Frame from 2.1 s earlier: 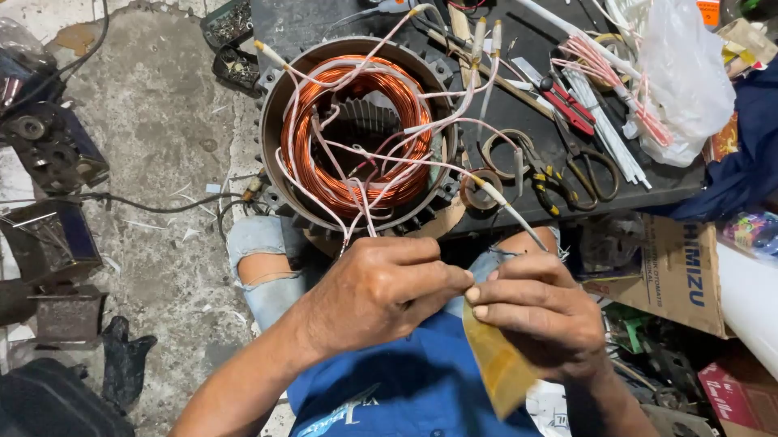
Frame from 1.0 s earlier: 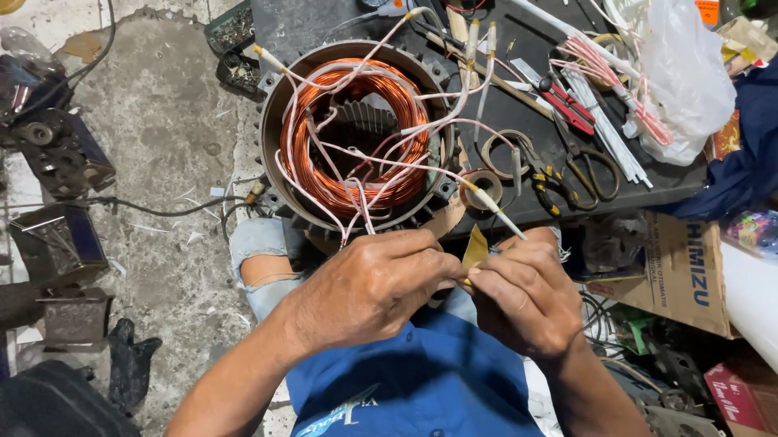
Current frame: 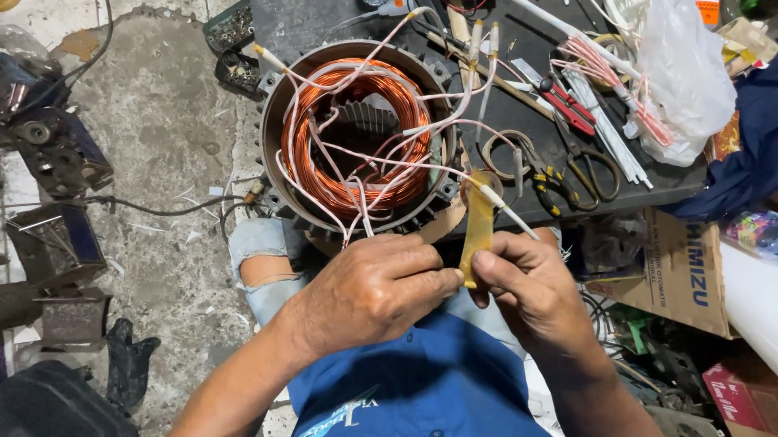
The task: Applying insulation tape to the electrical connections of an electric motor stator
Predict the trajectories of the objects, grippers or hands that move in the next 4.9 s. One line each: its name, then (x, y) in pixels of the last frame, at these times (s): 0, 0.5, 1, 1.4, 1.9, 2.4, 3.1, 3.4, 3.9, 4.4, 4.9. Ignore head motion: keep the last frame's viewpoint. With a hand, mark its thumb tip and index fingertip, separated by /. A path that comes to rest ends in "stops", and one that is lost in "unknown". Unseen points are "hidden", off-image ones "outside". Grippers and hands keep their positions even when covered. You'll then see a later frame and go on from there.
yellow insulation tape strip: (478, 237) (465, 325) (470, 288) (480, 286) (478, 277) (470, 263) (452, 262) (455, 253) (461, 238) (456, 311) (449, 307)
left hand: (455, 286)/(455, 278) (452, 281)/(473, 275) (446, 280)/(469, 267) (462, 293)/(470, 275) (460, 276)/(458, 268) (457, 278)/(455, 268) (459, 282)/(467, 269) (466, 273)/(441, 283) (451, 279)/(464, 270) (461, 278)/(474, 251) (462, 285)/(471, 259)
right hand: (477, 257)/(480, 281) (481, 295)/(470, 298) (477, 285)/(467, 269) (467, 288)/(469, 278) (479, 303)/(498, 295) (475, 284)/(490, 274) (464, 278)/(476, 274) (492, 273)/(470, 307) (465, 255)/(483, 289) (490, 285)/(472, 279) (462, 282)/(455, 275)

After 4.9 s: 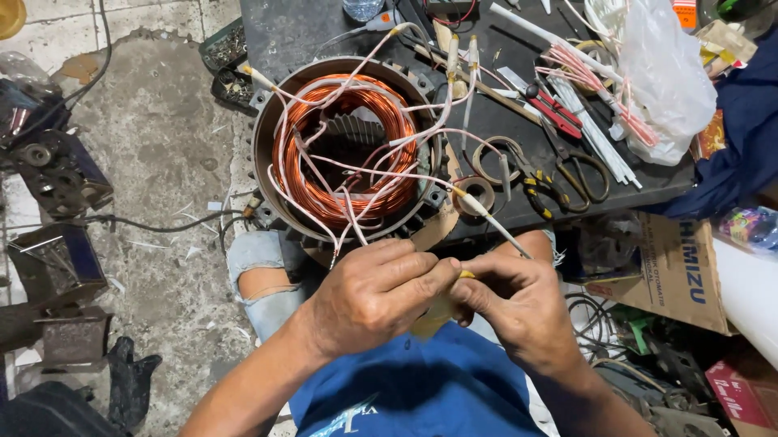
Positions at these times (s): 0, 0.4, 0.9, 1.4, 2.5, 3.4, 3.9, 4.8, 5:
yellow insulation tape strip: (438, 310) (465, 274) (443, 245) (428, 255) (447, 311) (432, 248) (440, 245) (474, 291) (445, 318)
left hand: (447, 287)/(455, 261) (438, 270)/(449, 257) (434, 280)/(443, 270) (437, 285)/(435, 278) (433, 280)/(449, 273) (433, 276)/(446, 271) (444, 289)/(447, 280) (429, 276)/(441, 275) (433, 277)/(438, 276)
right hand: (451, 285)/(445, 279) (453, 275)/(460, 267) (459, 264)/(455, 263) (484, 263)/(469, 273) (466, 297)/(454, 295) (444, 279)/(452, 274) (464, 284)/(458, 277) (462, 289)/(456, 280) (466, 297)/(457, 283)

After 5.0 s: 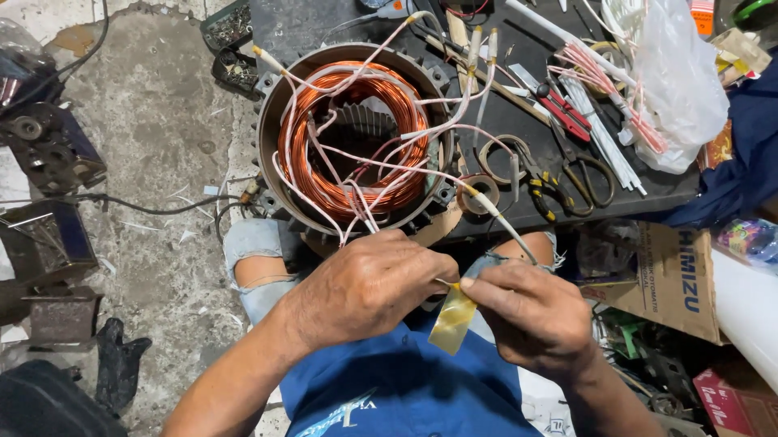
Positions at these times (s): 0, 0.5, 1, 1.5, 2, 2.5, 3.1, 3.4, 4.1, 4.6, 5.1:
yellow insulation tape strip: (453, 319) (447, 310) (476, 278) (457, 284) (463, 285) (470, 285) (468, 287) (451, 254) (476, 283) (471, 277) (462, 301)
left hand: (444, 278)/(450, 277) (446, 282)/(449, 275) (432, 274)/(467, 273) (444, 282)/(447, 276) (450, 280)/(446, 271) (454, 279)/(453, 272) (445, 279)/(461, 270) (440, 284)/(460, 277) (446, 277)/(446, 261) (447, 270)/(457, 267) (446, 267)/(461, 263)
right hand: (474, 299)/(466, 284) (495, 313)/(465, 271) (457, 282)/(455, 279) (453, 280)/(456, 276) (770, 328)/(697, 368) outside/(575, 426) (492, 250)/(452, 283) (467, 264)/(467, 291) (471, 277)/(460, 274) (466, 272)/(469, 266) (474, 276)/(462, 279)

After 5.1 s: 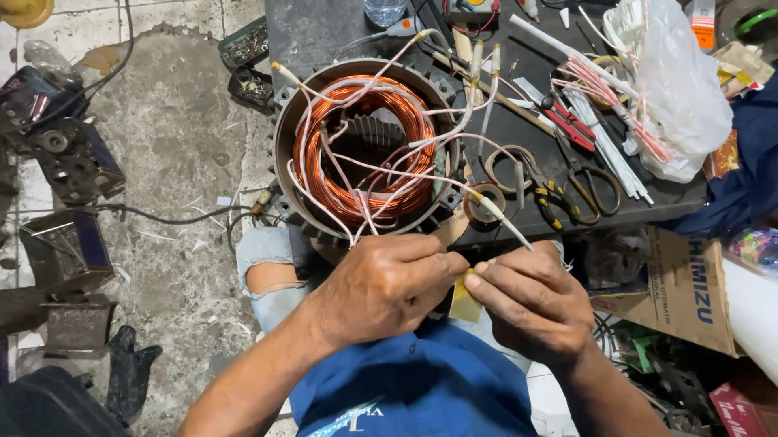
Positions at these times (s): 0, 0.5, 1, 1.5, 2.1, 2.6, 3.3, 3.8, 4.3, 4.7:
yellow insulation tape strip: (466, 301) (471, 289) (482, 270) (473, 282) (464, 284) (472, 280) (477, 276) (475, 279) (467, 287) (461, 278)
left hand: (450, 268)/(464, 265) (453, 270)/(459, 256) (456, 269)/(466, 258) (444, 275)/(463, 274) (453, 283)/(458, 273) (456, 281)/(456, 268) (454, 269)/(468, 263) (453, 274)/(470, 267) (456, 286)/(460, 275) (456, 286)/(450, 274)
right hand: (477, 278)/(466, 280) (514, 260)/(482, 279) (468, 285)/(459, 288) (462, 269)/(455, 276) (460, 294)/(472, 280) (467, 298)/(494, 262) (461, 287)/(458, 278) (462, 289)/(457, 279) (480, 272)/(468, 264) (495, 267)/(438, 285)

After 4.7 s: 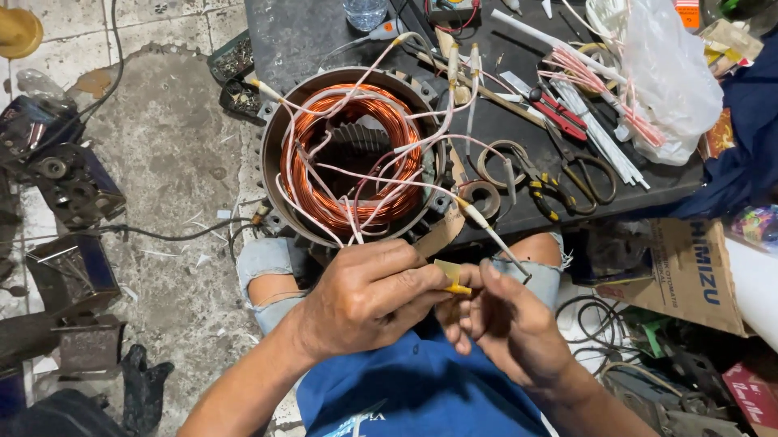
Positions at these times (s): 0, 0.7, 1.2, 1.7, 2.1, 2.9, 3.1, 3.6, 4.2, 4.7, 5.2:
yellow insulation tape strip: (452, 279) (458, 296) (454, 303) (449, 284) (453, 282) (461, 282) (455, 284) (459, 289) (456, 298) (464, 288) (470, 279)
masking tape roll: (502, 164) (502, 164) (502, 164) (502, 164) (502, 164) (502, 164) (502, 164) (502, 164) (502, 164) (505, 162) (522, 129)
white sleeved stator lead wires: (355, 228) (355, 229) (356, 230) (357, 229) (353, 225) (360, 231) (362, 232) (360, 231) (365, 233) (364, 223) (368, 215)
left hand: (444, 289)/(437, 277) (446, 289)/(440, 288) (443, 288)/(451, 286) (441, 288)/(448, 285) (433, 275)/(450, 273) (442, 284)/(445, 271) (440, 291)/(449, 275) (444, 290)/(448, 284) (458, 304)/(473, 285) (447, 283)/(463, 273) (452, 270)/(467, 265)
right hand: (487, 265)/(432, 286) (461, 302)/(456, 287) (469, 303)/(462, 291) (455, 295)/(440, 287) (460, 285)/(456, 263) (487, 269)/(446, 312) (458, 267)/(456, 307) (457, 300)/(449, 282) (479, 324)/(463, 301) (516, 188)/(513, 168) (523, 160)/(522, 150)

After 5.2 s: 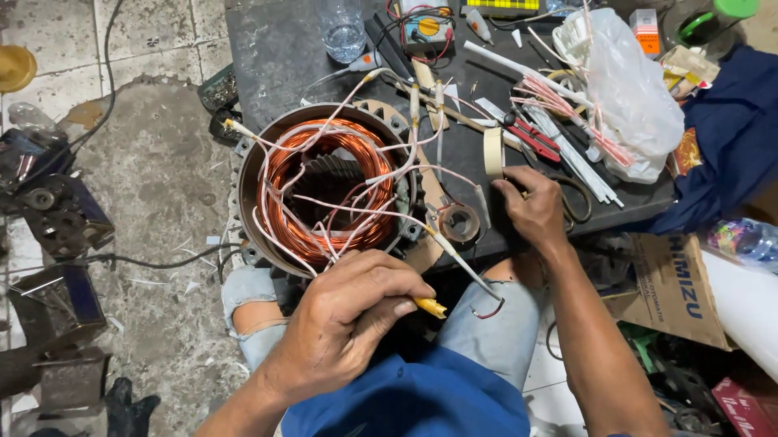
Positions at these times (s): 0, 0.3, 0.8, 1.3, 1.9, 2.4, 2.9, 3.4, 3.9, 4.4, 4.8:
yellow insulation tape strip: (430, 307) (427, 324) (426, 348) (437, 310) (433, 311) (430, 312) (435, 295) (440, 295) (439, 289) (441, 284) hidden
masking tape roll: (495, 153) (526, 178) (447, 275) (399, 234) (398, 235) (414, 241) (407, 236) (413, 230) (410, 228) (409, 225) (403, 221)
white sleeved stator lead wires: (331, 248) (329, 253) (320, 260) (328, 266) (326, 271) (325, 265) stops
left hand: (413, 299)/(428, 293) (408, 312)/(424, 311) (414, 341)/(427, 337) (414, 299)/(413, 295) (418, 295)/(408, 300) (415, 301)/(412, 303) (407, 293)/(409, 292) (411, 294)/(404, 304) (412, 287)/(408, 298) (416, 279)/(411, 290) (414, 271)/(403, 289)
right hand: (497, 183)/(497, 173) (533, 215)/(525, 204) (513, 266)/(478, 249) (445, 251)/(451, 240) (445, 286)/(460, 272) (472, 247)/(469, 254) (470, 318)/(464, 322) (436, 280)/(533, 192) (445, 269)/(462, 273) (446, 263)/(456, 260) (447, 251)/(458, 261)

